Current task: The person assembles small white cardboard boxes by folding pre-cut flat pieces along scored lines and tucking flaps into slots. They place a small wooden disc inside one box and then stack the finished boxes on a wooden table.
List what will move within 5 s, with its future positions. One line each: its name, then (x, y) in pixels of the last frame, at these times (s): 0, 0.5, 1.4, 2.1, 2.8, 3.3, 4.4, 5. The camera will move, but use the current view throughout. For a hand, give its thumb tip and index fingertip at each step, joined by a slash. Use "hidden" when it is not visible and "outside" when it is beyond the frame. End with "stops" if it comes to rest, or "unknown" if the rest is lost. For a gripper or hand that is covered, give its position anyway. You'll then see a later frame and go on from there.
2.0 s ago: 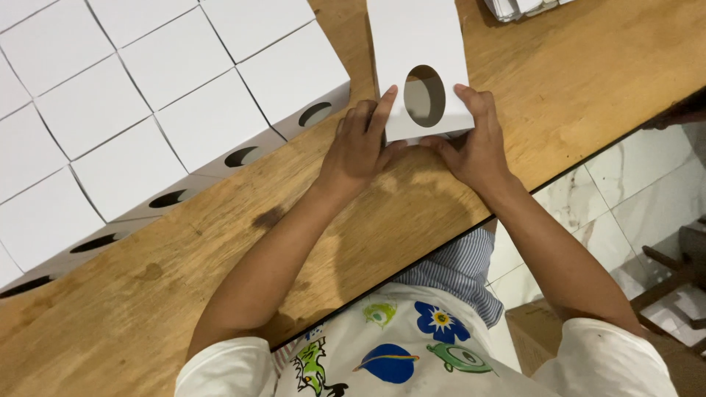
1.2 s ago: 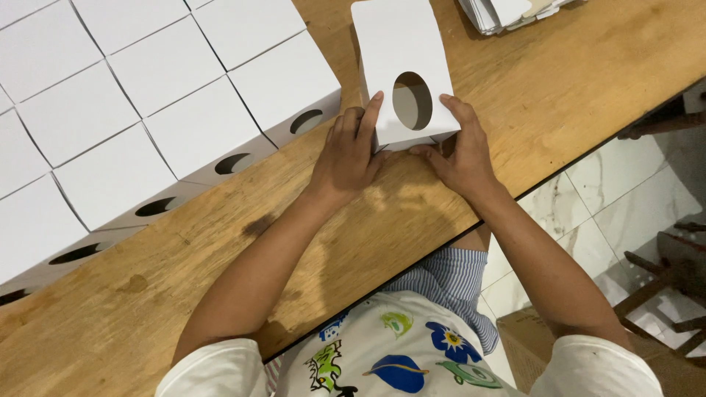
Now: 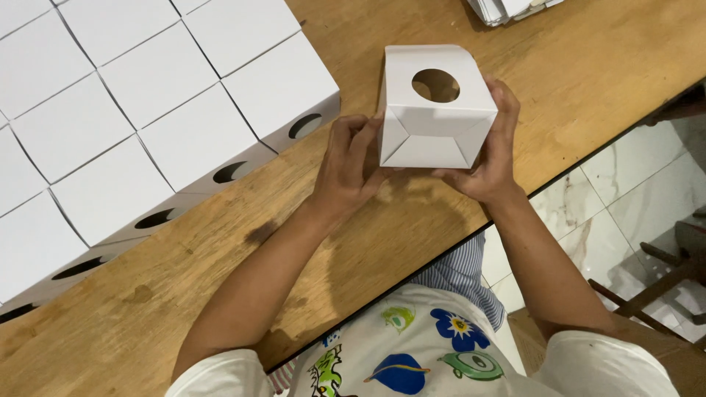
white cardboard box with oval window: (434, 110) (427, 133) (414, 138) (455, 124) (416, 108) (416, 110) (433, 145) (427, 181)
left hand: (400, 170)/(380, 113) (406, 200)/(375, 157) (407, 201)/(363, 169) (394, 169)/(385, 98) (401, 159)/(374, 104) (398, 157)/(367, 101) (414, 182)/(399, 191) (393, 143)/(395, 121)
right hand: (430, 172)/(499, 81) (455, 188)/(487, 160) (428, 195)/(415, 202) (511, 100)/(492, 53) (481, 56)/(455, 31) (468, 142)/(454, 70) (455, 133)/(444, 86) (421, 149)/(399, 122)

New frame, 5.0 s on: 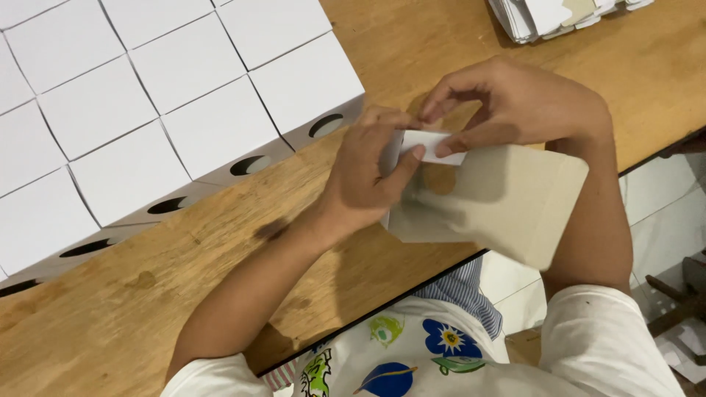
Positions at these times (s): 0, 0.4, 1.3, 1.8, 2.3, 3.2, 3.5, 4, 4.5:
white cardboard box with oval window: (450, 190) (426, 211) (432, 204) (435, 205) (437, 204) (440, 193) (440, 176) (473, 153) (475, 129)
left hand: (421, 147)/(424, 126) (405, 172)/(392, 173) (388, 166)/(388, 176) (386, 168)/(389, 181) (399, 163)/(390, 172) (389, 164)/(388, 169) (393, 145)/(387, 157) (451, 117)/(435, 124) (461, 87)/(462, 94)
right hand: (447, 157)/(426, 128) (449, 167)/(438, 165) (500, 114)/(491, 127) (445, 165)/(436, 161) (438, 158)/(441, 161) (421, 129)/(426, 132) (592, 121)/(596, 126) (470, 211)/(488, 206) (468, 171)/(482, 155)

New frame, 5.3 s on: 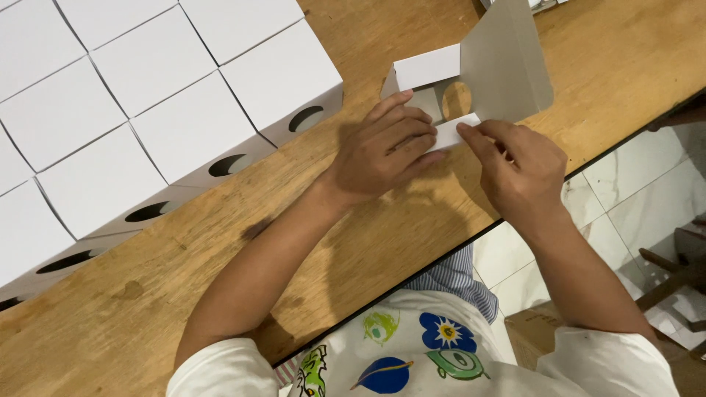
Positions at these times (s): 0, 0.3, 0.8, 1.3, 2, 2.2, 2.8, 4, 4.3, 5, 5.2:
white cardboard box with oval window: (447, 99) (444, 100) (442, 100) (442, 102) (443, 104) (440, 104) (446, 101) (445, 130) (452, 127) (453, 121) (458, 125)
left hand: (447, 152)/(434, 142) (445, 153)/(431, 146) (442, 155)/(427, 149) (444, 157)/(427, 151) (448, 160)/(436, 134) (454, 156)/(439, 125) (453, 160)/(447, 133) (461, 180)/(424, 118) (463, 181)/(450, 105) (439, 167)/(433, 110) (438, 172)/(432, 111)
right hand: (477, 130)/(463, 126) (492, 125)/(485, 144) (479, 130)/(487, 157) (464, 136)/(466, 142) (448, 145)/(434, 146) (453, 146)/(438, 146) (449, 155)/(455, 129) (453, 173)/(441, 148) (464, 168)/(455, 141) (546, 144)/(566, 90) (517, 147)/(539, 75)

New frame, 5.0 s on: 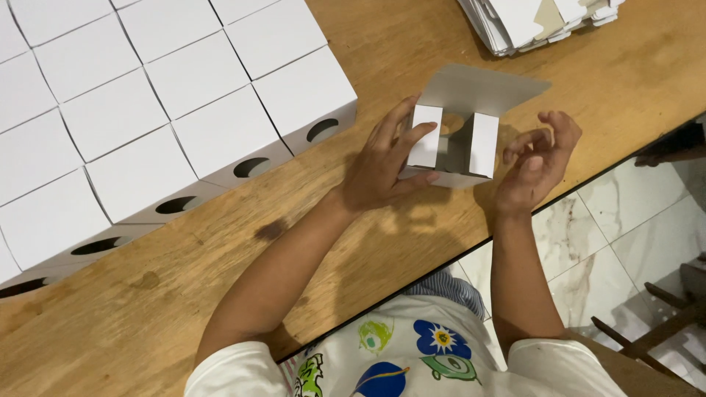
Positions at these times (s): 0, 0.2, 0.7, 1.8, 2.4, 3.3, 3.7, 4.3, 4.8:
white cardboard box with oval window: (455, 135) (459, 139) (453, 140) (375, 190) (316, 216) (263, 232) (263, 227) (271, 225) (293, 239)
left hand: (442, 175)/(438, 125) (441, 180)/(436, 125) (434, 220)/(427, 192) (382, 285)/(361, 240) (311, 300)/(296, 284) (264, 284)/(216, 236) (281, 282)/(231, 231) (262, 249)/(226, 209) (302, 285)/(268, 238)
right hand: (537, 158)/(555, 112) (511, 159)/(530, 98) (489, 153)/(517, 98) (408, 188)/(409, 149) (360, 216)/(342, 178) (319, 242)/(288, 202) (318, 263)/(291, 209) (311, 227)/(301, 195) (320, 223)/(304, 205)

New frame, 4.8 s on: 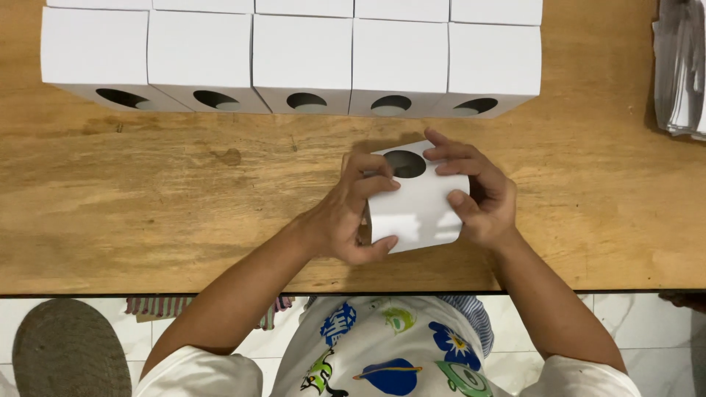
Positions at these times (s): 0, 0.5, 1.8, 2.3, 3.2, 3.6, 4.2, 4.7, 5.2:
white cardboard box with oval window: (415, 198) (416, 203) (425, 203) (427, 188) (424, 178) (422, 177) (421, 181) (428, 184) (428, 176)
left hand: (397, 244)/(400, 185) (397, 207)/(388, 193) (417, 282)/(413, 194) (417, 236)/(410, 175) (419, 219)/(425, 210) (416, 226)/(421, 215) (415, 236)/(400, 163) (416, 241)/(403, 162) (416, 236)/(406, 163)
right hand: (454, 198)/(439, 171) (446, 189)/(441, 180) (464, 169)/(450, 169) (436, 226)/(435, 182) (451, 209)/(438, 207) (450, 208)/(426, 212) (418, 225)/(428, 211) (428, 229)/(439, 217) (437, 210)/(435, 212)

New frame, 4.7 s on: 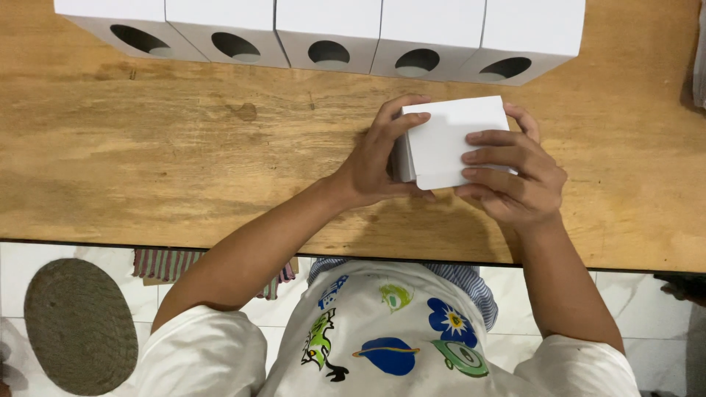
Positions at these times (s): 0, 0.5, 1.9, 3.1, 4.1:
white cardboard box with oval window: (453, 142) (455, 134) (453, 137) (452, 155) (404, 130)
left hand: (435, 204)/(428, 118) (436, 198)/(433, 119) (431, 182)/(440, 171) (419, 170)/(421, 124) (363, 162)/(368, 146)
right hand: (451, 188)/(463, 176) (462, 169)/(459, 171) (464, 177)/(475, 171) (495, 159)/(491, 154) (479, 143)/(450, 146)

